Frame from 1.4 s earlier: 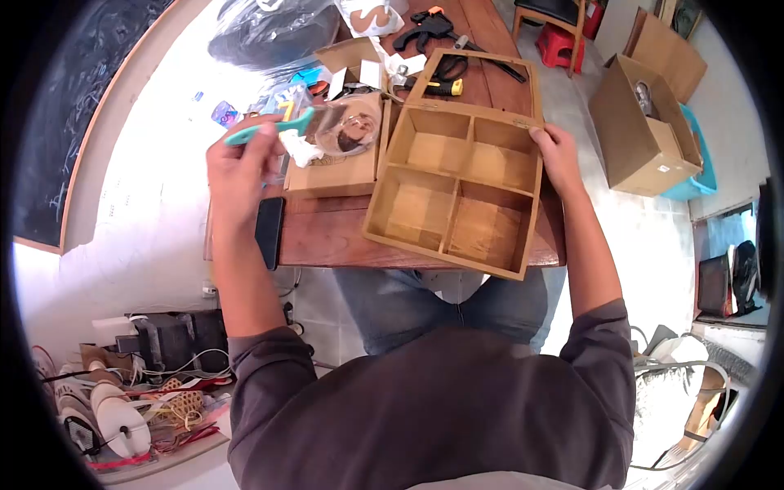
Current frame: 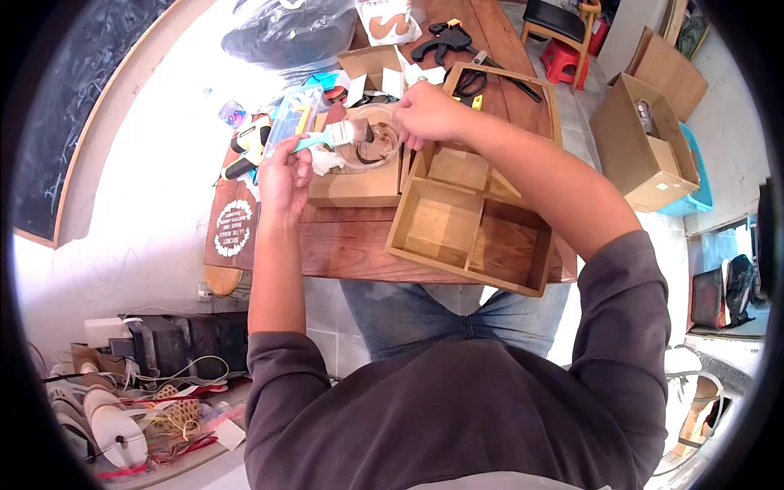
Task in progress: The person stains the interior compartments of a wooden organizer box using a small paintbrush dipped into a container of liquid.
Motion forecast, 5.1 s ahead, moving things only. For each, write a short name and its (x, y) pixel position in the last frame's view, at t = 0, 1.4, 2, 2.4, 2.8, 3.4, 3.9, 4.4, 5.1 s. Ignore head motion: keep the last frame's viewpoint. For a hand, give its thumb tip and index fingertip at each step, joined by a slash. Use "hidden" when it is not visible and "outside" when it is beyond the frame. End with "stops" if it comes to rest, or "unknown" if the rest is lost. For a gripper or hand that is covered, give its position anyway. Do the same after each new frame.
teal-handled paintbrush: (323, 138) (431, 215) (435, 221) (428, 219) (432, 201) (433, 214) (438, 192) (451, 200) (463, 214)
wooden four-compartment organizer box: (484, 195) (483, 198) (482, 204) (484, 209) (483, 212) (483, 209) (481, 205) (479, 202) (491, 198)
left hand: (293, 137)/(307, 137) (426, 217)/(433, 212) (413, 238)/(427, 224) (404, 237)/(420, 224) (408, 226)/(425, 210) (410, 233)/(426, 222) (433, 198)/(436, 195) (432, 219)/(446, 202) (434, 232)/(452, 218)
right hand: (396, 116)/(403, 131) (503, 299)/(563, 214) (517, 277)/(562, 219) (520, 278)/(564, 221) (519, 283)/(564, 226) (522, 275)/(564, 223) (515, 276)/(561, 219) (516, 277)/(550, 219) (522, 282)/(561, 216)

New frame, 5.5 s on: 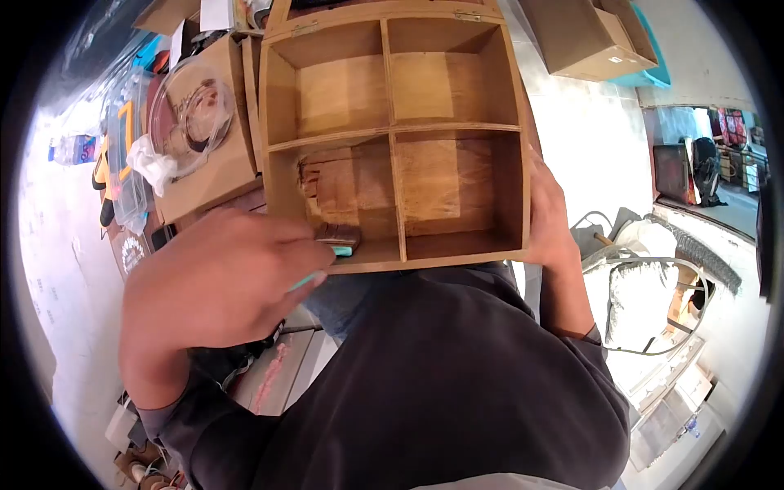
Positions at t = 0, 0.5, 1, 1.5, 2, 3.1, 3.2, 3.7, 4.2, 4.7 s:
teal-handled paintbrush: (333, 252) (316, 178) (334, 240) (293, 196) (309, 217) (347, 251) (273, 244) (124, 174) (129, 197) (143, 166)
wooden four-compartment organizer box: (392, 130) (374, 135) (370, 136) (378, 143) (368, 142) (393, 131) (397, 129) (401, 145) stops
left hand: (300, 281)/(325, 260) (295, 208)/(310, 180) (309, 265)/(327, 246) (290, 211)/(297, 207) (302, 213)/(306, 214) (337, 255)/(345, 248) (249, 251)/(260, 235) (112, 192)/(115, 176) (113, 206)/(123, 192) (108, 189)/(118, 180)
right hand: (487, 219)/(512, 140) (520, 254)/(527, 86) (496, 78)/(474, 32) (509, 84)/(485, 28) (508, 81)/(488, 29) (504, 81)/(485, 38) (504, 76)/(485, 39) (193, 87)/(228, 94) (188, 75)/(210, 77) (200, 90)/(219, 107)

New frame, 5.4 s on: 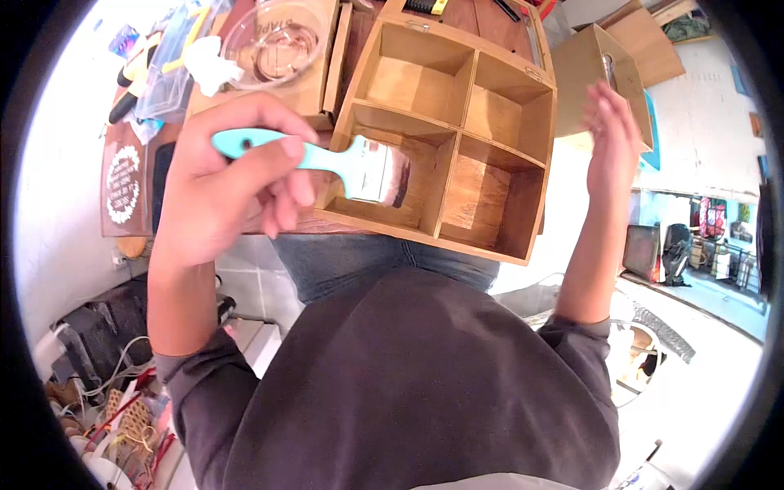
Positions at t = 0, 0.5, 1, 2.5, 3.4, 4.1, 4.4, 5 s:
teal-handled paintbrush: (321, 159) (412, 139) (403, 141) (402, 148) (381, 157) (386, 147) (394, 143) (402, 148)
left hand: (289, 135)/(302, 130) (404, 138)/(405, 138) (390, 138)/(391, 148) (371, 192)/(381, 163) (358, 212)/(365, 188) (384, 159)/(376, 145) (384, 174)/(396, 156) (403, 162)/(404, 150)
right hand: (603, 98)/(598, 84) (556, 117)/(536, 95) (555, 120)/(534, 104) (552, 119)/(538, 102) stops

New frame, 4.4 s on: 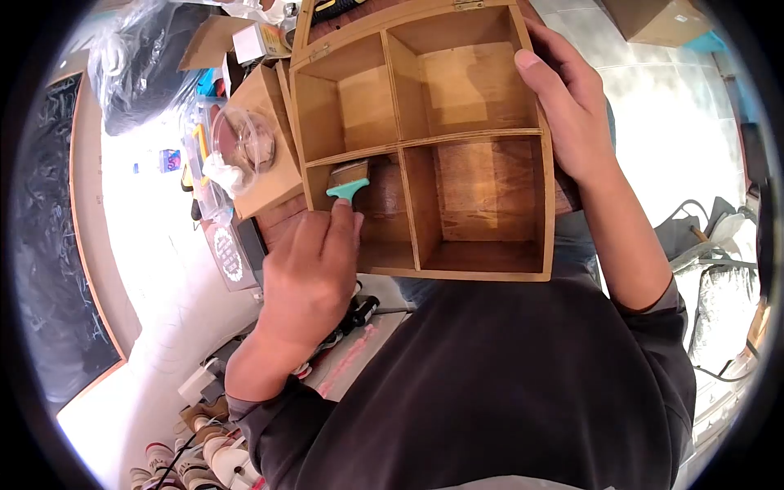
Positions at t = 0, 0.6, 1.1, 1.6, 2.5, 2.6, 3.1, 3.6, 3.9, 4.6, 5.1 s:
teal-handled paintbrush: (345, 194) (349, 198) (346, 177) (337, 182) (367, 214) (362, 243) (371, 206) (397, 278) (403, 260) (375, 257) (350, 210)
wooden four-compartment organizer box: (399, 145) (397, 144) (393, 137) (396, 137) (396, 139) (397, 138) (424, 136) (446, 142) (448, 141) (475, 125) (465, 128)
left hand: (351, 225)/(348, 207) (356, 210)/(351, 199) (346, 203)/(342, 194) (333, 179)/(331, 176) (351, 239)/(375, 216) (339, 266)/(363, 244) (354, 241)/(364, 220) (365, 295)/(375, 273) (375, 271)/(383, 248) (366, 255)/(373, 248) (339, 217)/(343, 210)
right hand: (523, 53)/(512, 25) (517, 55)/(510, 27) (525, 60)/(515, 20) (531, 57)/(519, 15) (516, 58)/(506, 27) (515, 57)/(504, 25) (519, 51)/(507, 21) (519, 53)/(509, 25) (520, 51)/(512, 27) (539, 41)/(540, 23) (527, 44)/(522, 24)

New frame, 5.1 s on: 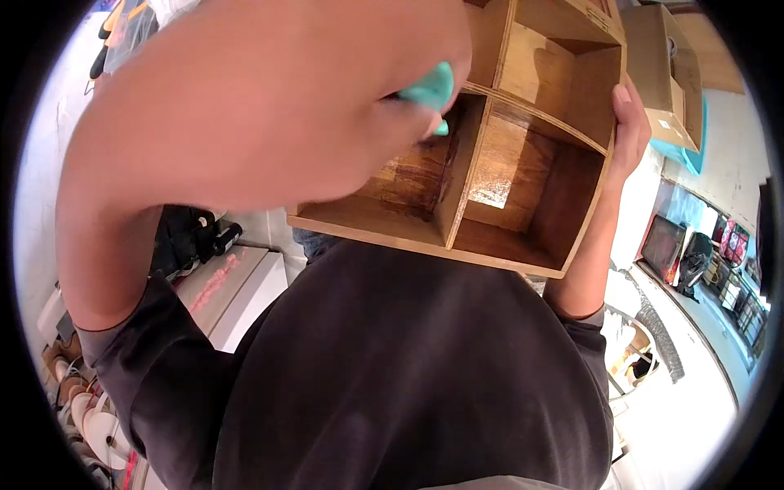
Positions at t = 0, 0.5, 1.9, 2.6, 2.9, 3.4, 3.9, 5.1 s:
teal-handled paintbrush: (434, 108) (435, 184) (414, 177) (412, 181) (385, 186) (394, 146) (409, 165) (410, 158)
wooden four-compartment organizer box: (492, 93) (492, 92) (522, 112) (514, 113) (483, 103) (480, 94) stops
left hand: (405, 108)/(415, 102) (416, 179)/(418, 168) (372, 195)/(376, 188) (390, 190)/(386, 187) (376, 188)/(390, 180) (383, 153)/(400, 141) (428, 186)/(412, 162) (404, 185)/(409, 172)
right hand: (618, 85)/(606, 63) (620, 88)/(610, 65) (620, 102)/(613, 76) (621, 94)/(612, 69) (623, 91)/(614, 72) (632, 99)/(605, 56) (625, 94)/(607, 55) (634, 100)/(615, 58)

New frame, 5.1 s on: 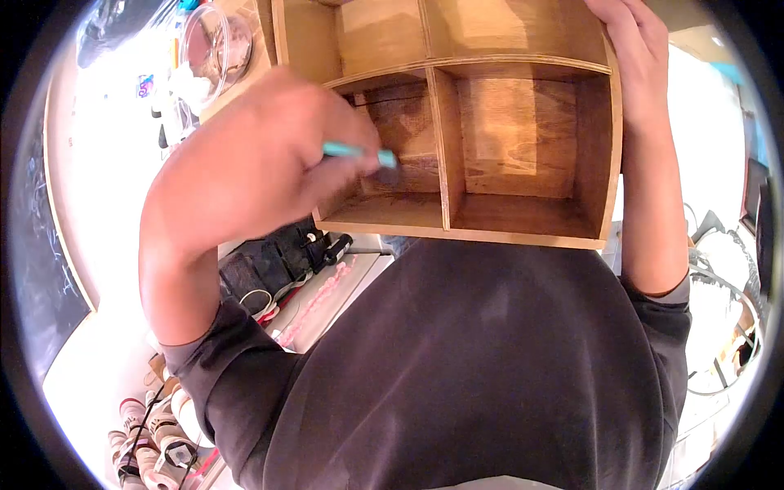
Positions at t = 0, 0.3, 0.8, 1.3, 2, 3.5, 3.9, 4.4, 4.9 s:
teal-handled paintbrush: (365, 156) (354, 166) (317, 130) (335, 166) (322, 152) (337, 167) (339, 142) (296, 142) (293, 151)
wooden four-compartment organizer box: (430, 64) (429, 62) (428, 61) (427, 59) (426, 59) (455, 56) (471, 54) (458, 58) (432, 59)
left hand: (366, 180)/(370, 167) (359, 165)/(357, 167) (340, 113)/(337, 121) (345, 162)/(345, 171) (330, 144)/(330, 152) (331, 164)/(343, 158) (333, 141)/(331, 133) (289, 142)/(286, 135) (291, 150)/(290, 143)

